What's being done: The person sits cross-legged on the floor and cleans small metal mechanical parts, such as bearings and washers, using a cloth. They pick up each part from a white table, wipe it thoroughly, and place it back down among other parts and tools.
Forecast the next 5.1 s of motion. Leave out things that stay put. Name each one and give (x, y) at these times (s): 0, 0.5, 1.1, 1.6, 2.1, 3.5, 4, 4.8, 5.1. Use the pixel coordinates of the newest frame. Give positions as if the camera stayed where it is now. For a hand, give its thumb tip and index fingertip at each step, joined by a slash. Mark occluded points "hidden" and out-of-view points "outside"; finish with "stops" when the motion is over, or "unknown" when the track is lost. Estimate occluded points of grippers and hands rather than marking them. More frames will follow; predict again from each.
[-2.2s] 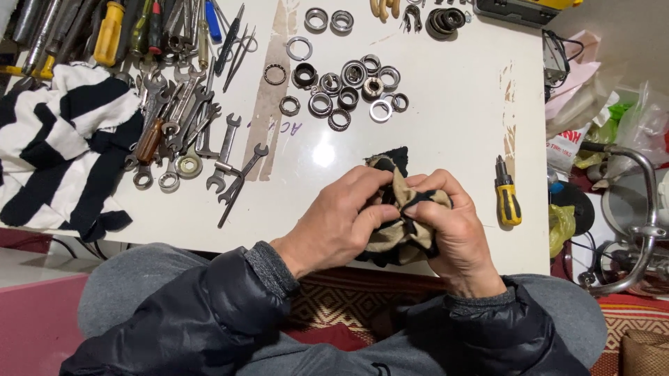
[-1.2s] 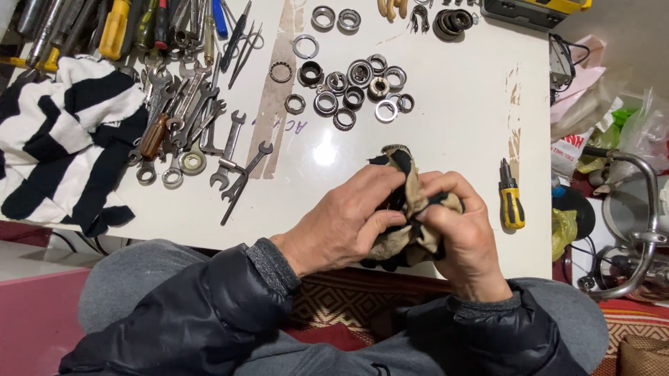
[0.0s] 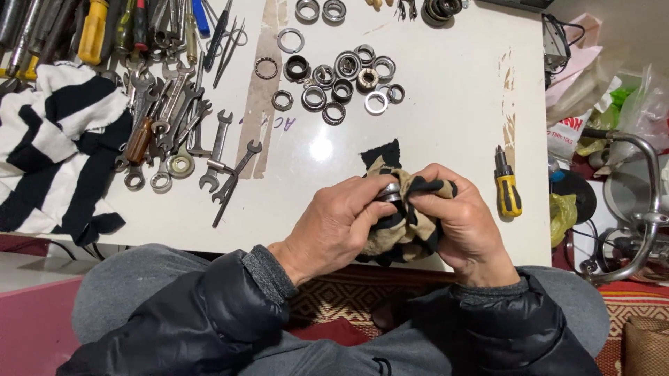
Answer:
black and beige striped cloth: (408, 214) (404, 216) (402, 214) (398, 216) (398, 216) (396, 217) (389, 216) (393, 214) (394, 217)
steel bearing cup ring: (389, 193) (388, 200) (385, 186) (386, 187) (390, 184) (392, 186) (379, 174) (376, 175) (393, 183)
left hand: (389, 201)/(398, 183) (389, 204)/(398, 184) (389, 197)/(398, 172) (389, 193)/(394, 168) (389, 193)/(392, 167) (393, 197)/(396, 171) (380, 180)/(381, 151) (381, 189)/(378, 154) (392, 193)/(393, 169)
right hand: (407, 198)/(412, 187) (406, 198)/(415, 197) (407, 185)/(411, 183) (410, 188)/(398, 184) (414, 196)/(408, 193) (406, 202)/(405, 183) (393, 198)/(392, 185) (403, 191)/(407, 183) (393, 185)/(398, 170)

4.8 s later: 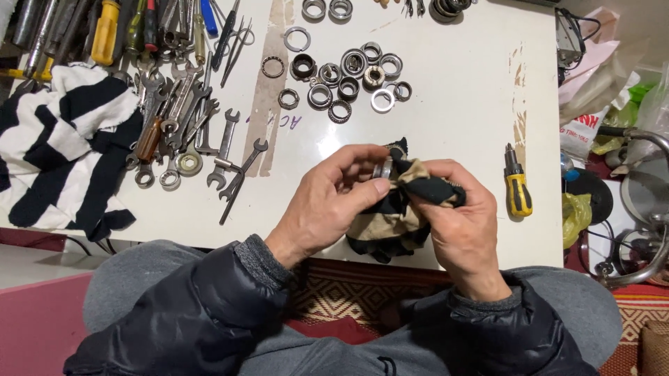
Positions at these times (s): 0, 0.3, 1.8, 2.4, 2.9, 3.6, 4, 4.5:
black and beige striped cloth: (399, 211) (400, 214) (401, 214) (408, 226) (396, 227) (393, 222) (390, 232) (397, 218)
steel bearing cup ring: (383, 171) (400, 180) (386, 181) (400, 186) (398, 187) (397, 194) (397, 199) (397, 199)
left hand: (387, 186)/(385, 150) (398, 190)/(400, 165) (374, 153)/(385, 192) (399, 196)/(409, 160) (396, 198)/(401, 167) (393, 179)/(391, 199) (401, 211)/(385, 192) (397, 192)/(392, 209)
right hand: (410, 188)/(415, 180) (400, 182)/(405, 167) (405, 187)/(403, 169) (420, 203)/(409, 186) (394, 210)/(386, 194) (394, 194)/(392, 181) (389, 208)/(398, 189) (395, 191)/(394, 184)

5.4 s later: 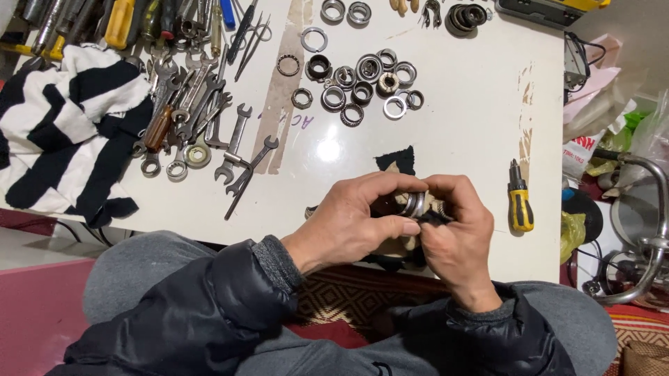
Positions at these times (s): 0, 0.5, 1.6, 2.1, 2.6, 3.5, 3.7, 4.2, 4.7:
black and beige striped cloth: (402, 238) (401, 240) (402, 235) (399, 235) (404, 241) (413, 235) (418, 222) (414, 237) (403, 231)
steel bearing cup ring: (414, 205) (404, 206) (412, 198) (412, 204) (416, 198) (403, 197) (396, 195) (405, 209) (405, 203)
left hand: (418, 230)/(422, 186) (416, 223)/(405, 201) (420, 212)/(414, 194) (417, 208)/(410, 203) (428, 227)/(413, 182) (418, 221)/(413, 174) (403, 216)/(406, 174) (417, 235)/(421, 189) (417, 215)/(402, 211)
right hand: (402, 211)/(421, 187) (392, 214)/(408, 198) (408, 204)/(423, 203) (416, 199)/(419, 187) (393, 211)/(419, 186) (417, 211)/(421, 187) (427, 198)/(435, 180) (418, 226)/(416, 200) (409, 211)/(417, 197)

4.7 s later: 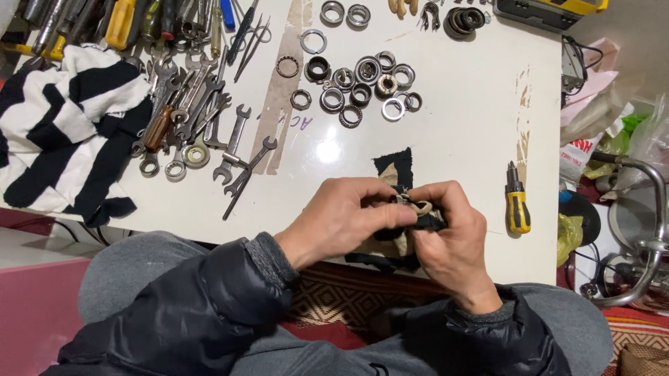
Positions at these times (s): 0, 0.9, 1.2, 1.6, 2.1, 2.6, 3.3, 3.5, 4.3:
black and beige striped cloth: (399, 232) (399, 225) (399, 225) (406, 231) (407, 223) (402, 222) (385, 226) (397, 211) (424, 195)
steel bearing cup ring: (401, 204) (394, 201) (389, 207) (405, 197) (396, 205) (395, 190) (372, 171) (368, 169) (391, 183)
left hand: (413, 216)/(399, 212) (396, 177)/(388, 187) (395, 179)/(387, 185) (414, 219)/(410, 174) (395, 172)/(388, 197) (402, 184)/(385, 172) (365, 143)/(379, 172) (360, 145)/(371, 170) (400, 199)/(391, 166)
right hand: (405, 211)/(414, 198) (397, 212)/(408, 186) (394, 219)/(395, 198) (406, 223)/(411, 202) (408, 209)/(411, 182) (413, 210)/(411, 179) (401, 240)/(387, 202) (418, 210)/(419, 184) (437, 198)/(453, 207)

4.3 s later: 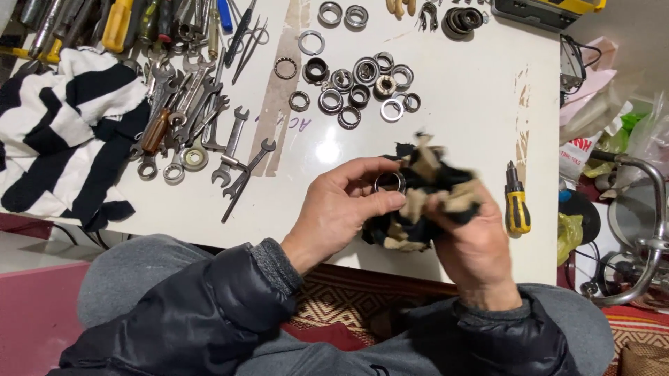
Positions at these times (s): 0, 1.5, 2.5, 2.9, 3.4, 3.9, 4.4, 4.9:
black and beige striped cloth: (422, 196) (407, 190) (392, 192) (405, 208) (399, 202) stops
steel bearing cup ring: (389, 185) (386, 200) (392, 196) (394, 194) hidden hidden hidden (381, 199)
left hand: (398, 201)/(389, 167) (387, 205)/(391, 179) (379, 203)/(386, 176) (404, 204)/(394, 162) (393, 201)/(401, 187) (382, 201)/(387, 186) stops
right hand: (435, 199)/(451, 209) (410, 190)/(407, 191) (394, 205)/(391, 189) (418, 174)/(402, 174) (400, 212)/(395, 202) (397, 208)/(398, 203) (393, 207)/(401, 209) (389, 201)/(402, 210)

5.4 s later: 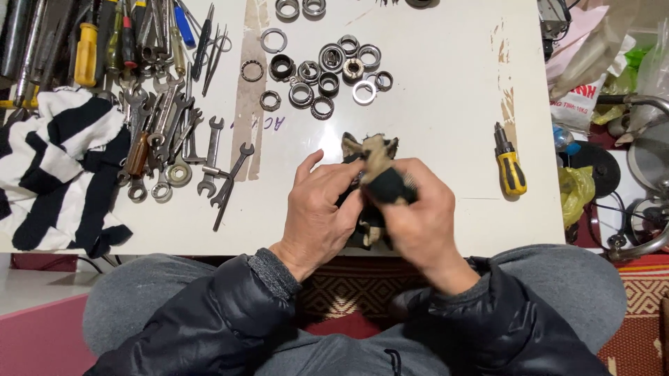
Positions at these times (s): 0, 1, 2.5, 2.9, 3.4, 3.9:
right hand: (366, 188)/(374, 177) (373, 178)/(378, 180) (369, 203)/(378, 198) (380, 174)/(383, 170) (376, 173)/(376, 177) (384, 167)/(375, 165)

